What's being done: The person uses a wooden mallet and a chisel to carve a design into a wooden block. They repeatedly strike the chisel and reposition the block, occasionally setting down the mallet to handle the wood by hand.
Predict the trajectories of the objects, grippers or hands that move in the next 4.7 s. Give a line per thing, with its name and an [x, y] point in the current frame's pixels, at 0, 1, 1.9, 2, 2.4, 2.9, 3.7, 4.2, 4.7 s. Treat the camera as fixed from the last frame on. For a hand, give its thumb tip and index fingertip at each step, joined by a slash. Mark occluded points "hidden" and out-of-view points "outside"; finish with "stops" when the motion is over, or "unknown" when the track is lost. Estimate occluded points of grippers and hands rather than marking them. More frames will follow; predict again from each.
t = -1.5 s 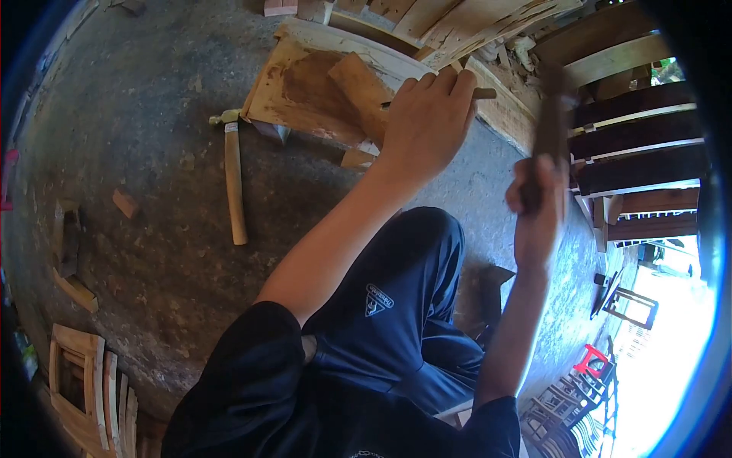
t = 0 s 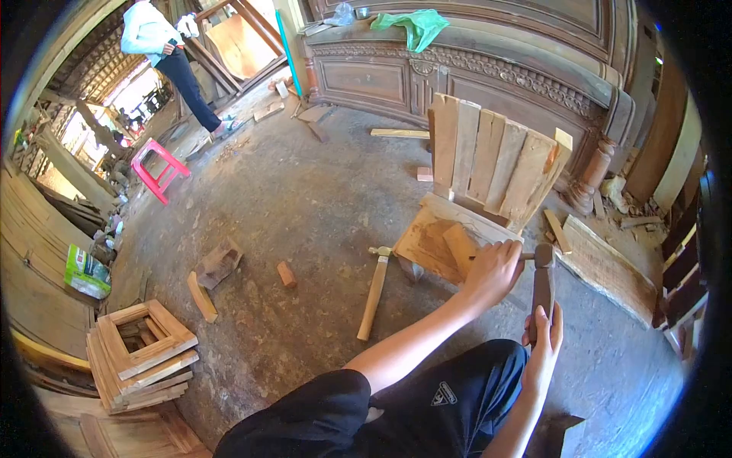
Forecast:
dark wooden mallet: [542, 292] [536, 298] [524, 307] [524, 309] [523, 314] [519, 335] [538, 330] [532, 329] [528, 327]
thin carving chisel: [506, 256] [493, 274] [493, 288] [491, 291] [458, 279] [481, 277] [511, 275] [498, 272] [498, 272]
left hand: [520, 260]/[516, 252] [508, 281]/[504, 269] [499, 299]/[496, 285] [499, 302]/[494, 289] [478, 279]/[470, 267] [479, 284]/[448, 241] [525, 287]/[522, 275] [514, 286]/[510, 274] [516, 290]/[514, 272]
right hand: [543, 309]/[543, 298] [536, 317]/[537, 305] [519, 327]/[521, 315] [519, 328]/[523, 316] [516, 335]/[523, 324] [509, 357]/[516, 339] [532, 345]/[536, 337] [525, 344]/[530, 337] [519, 344]/[528, 337]

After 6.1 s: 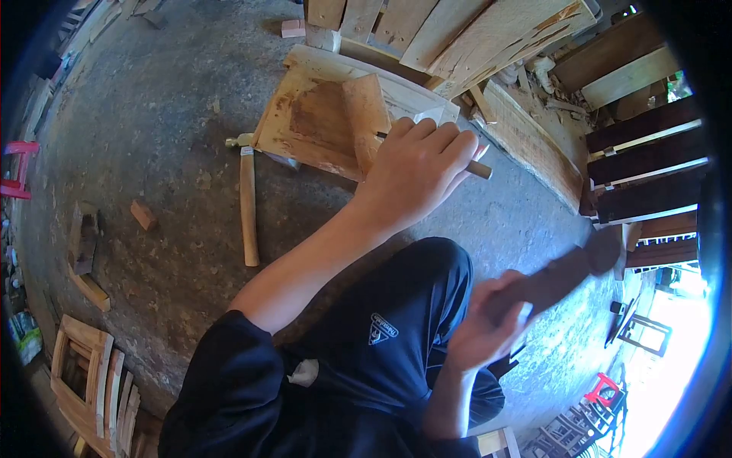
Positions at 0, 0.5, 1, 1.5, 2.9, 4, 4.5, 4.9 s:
dark wooden mallet: [554, 279] [546, 279] [474, 238] [479, 247] [524, 270] [464, 238] [492, 259] [475, 254]
thin carving chisel: [436, 153] [434, 152] [434, 151] [434, 150] [424, 154] [411, 145] [434, 179] [407, 175]
left hand: [475, 158]/[460, 153] [472, 154]/[458, 150] [469, 154]/[456, 150] [467, 157]/[460, 144] [454, 166]/[452, 156] [443, 155]/[443, 148] [468, 193]/[460, 196] [441, 187]/[432, 187]
right hand: [527, 306]/[519, 275] [516, 290]/[546, 256] [448, 274]/[467, 250] [457, 277]/[471, 251] [502, 267]/[506, 251] [452, 266]/[453, 247] [480, 281]/[483, 264] [462, 277]/[465, 260]

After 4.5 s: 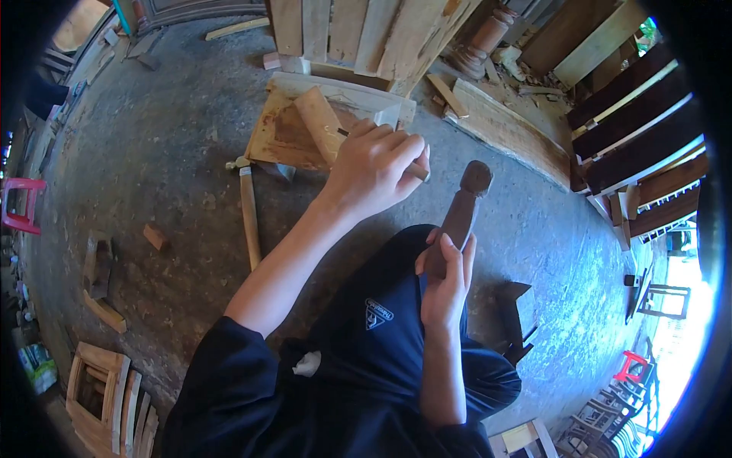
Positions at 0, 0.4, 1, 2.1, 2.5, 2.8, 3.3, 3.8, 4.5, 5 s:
dark wooden mallet: [457, 218] [441, 216] [429, 214] [461, 229] [402, 214] [408, 209] [414, 215] [431, 219] [443, 242] [425, 236]
thin carving chisel: [385, 153] [366, 156] [375, 144] [372, 139] [372, 138] [370, 138] [365, 137] [366, 144] hidden hidden
light wooden block with carving: [324, 125] [324, 125] [324, 125] [324, 125] [324, 125] [324, 125] [324, 125] [324, 125] [330, 126] [345, 127]
left hand: [418, 161]/[409, 162] [397, 162]/[386, 161] [409, 153]/[401, 144] [404, 151]/[396, 142] [407, 150]/[399, 140] [403, 148]/[395, 139] [400, 149]/[392, 139] [399, 142]/[390, 138] [332, 150]/[316, 105] [363, 132]/[339, 100]
right hand: [449, 237]/[452, 225] [432, 238]/[435, 226] [419, 234]/[424, 220] [425, 234]/[433, 222] [383, 239]/[388, 225] [394, 237]/[395, 221] [391, 235]/[395, 215] [415, 241]/[410, 222] [433, 264]/[429, 263] [420, 253]/[411, 242]

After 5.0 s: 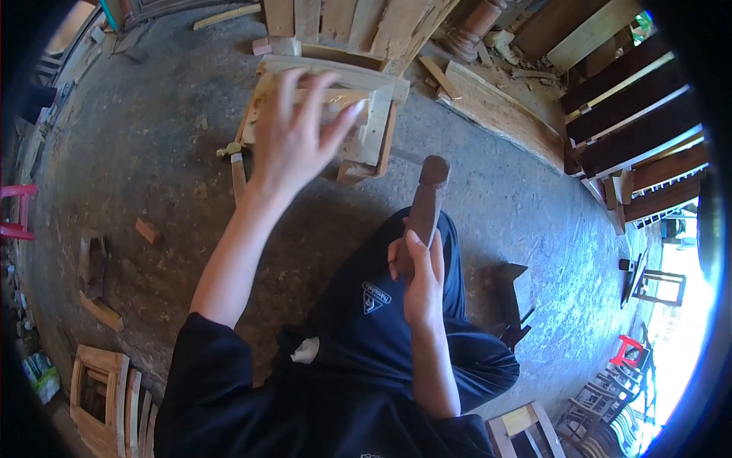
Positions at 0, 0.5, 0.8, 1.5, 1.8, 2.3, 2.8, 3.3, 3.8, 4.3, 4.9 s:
dark wooden mallet: [422, 214] [434, 211] [437, 208] [469, 197] [468, 186] [468, 180] [453, 191] [450, 211] [413, 195] [380, 198] [380, 206]
thin carving chisel: hidden [378, 109] [377, 110] [373, 109] [373, 108] [372, 112] [369, 115] [367, 116] [364, 117] [359, 116] [352, 116]
light wooden block with carving: [337, 106] [311, 102] stops
left hand: [357, 109]/[331, 77] [421, 128]/[412, 112] [420, 124]/[409, 110] [412, 120]/[401, 106] [412, 118]/[401, 105] [410, 122]/[399, 111] [406, 128]/[398, 117] [402, 129]/[396, 119] [398, 132]/[389, 125] [391, 133]/[385, 124] [383, 137]/[377, 132]
right hand: [418, 232]/[408, 221] [429, 228]/[420, 216] [432, 224]/[424, 213] [462, 213]/[458, 200] [443, 203]/[450, 183] [451, 198]/[452, 178] [429, 206]/[439, 192] [411, 206]/[419, 194] [390, 215]/[397, 203] [375, 214]/[380, 197] [359, 231]/[360, 214]

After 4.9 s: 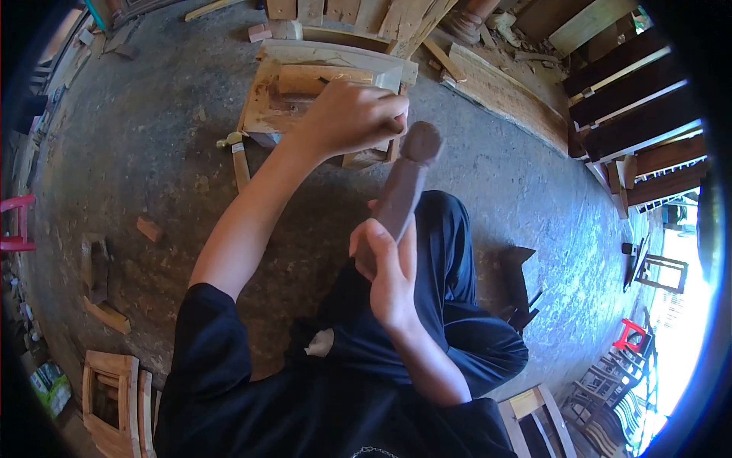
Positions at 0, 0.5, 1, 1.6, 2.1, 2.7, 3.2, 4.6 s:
dark wooden mallet: [399, 195] [442, 195] [443, 197] [454, 197] [454, 193] [508, 217] [474, 200] [437, 176]
thin carving chisel: [364, 101] [287, 99] [310, 106] [393, 108] [391, 106] [386, 109] [387, 106] [380, 102]
light wooden block with carving: [320, 80] [326, 89] [347, 97] [328, 99] stops
left hand: [397, 121]/[391, 117] [325, 107]/[299, 79] [361, 114]/[326, 90] [439, 129]/[427, 114] [438, 128]/[421, 112] [428, 126]/[420, 117] [428, 120]/[419, 111] [420, 115]/[415, 104]
right hand: [378, 222]/[378, 204] [426, 209]/[419, 199] [432, 209]/[423, 202] [451, 208]/[431, 201] [446, 205]/[432, 197] [482, 234]/[483, 199] [442, 208]/[450, 185] [422, 206]/[425, 182]

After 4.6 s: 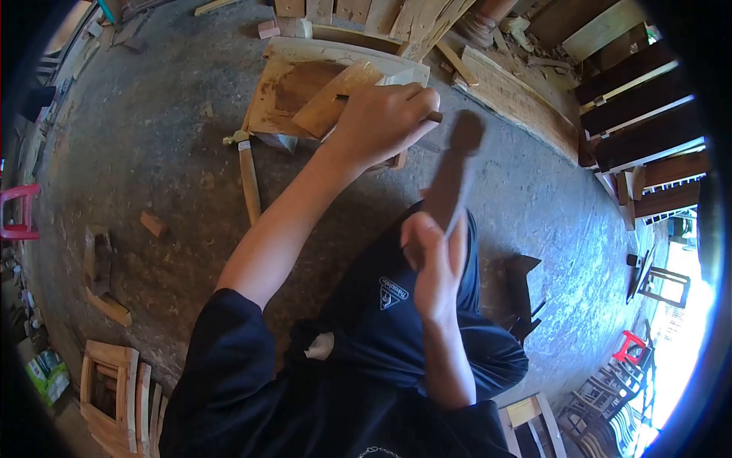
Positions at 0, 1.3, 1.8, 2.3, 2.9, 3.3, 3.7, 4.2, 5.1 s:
dark wooden mallet: [446, 187] [488, 193] [486, 176] [446, 173] [654, 86] [608, 49] [585, 34] [571, 67] [426, 156]
light wooden block with carving: [333, 101] [333, 101] [333, 101] [333, 101] [354, 98] [344, 96] stops
left hand: [431, 122]/[426, 110] [431, 111]/[425, 98] [432, 110]/[422, 99] [423, 105]/[419, 101] [353, 127]/[322, 96] [340, 124]/[311, 91] [341, 123]/[314, 92] [342, 121]/[313, 87] [339, 124]/[317, 92]
right hand: [429, 218]/[433, 192] [461, 214]/[453, 207] [472, 198]/[466, 195] [443, 200]/[434, 191] [645, 87]/[617, 81] [606, 46]/[578, 48] [592, 47]/[560, 39] [588, 92]/[546, 78] [435, 181]/[424, 181]

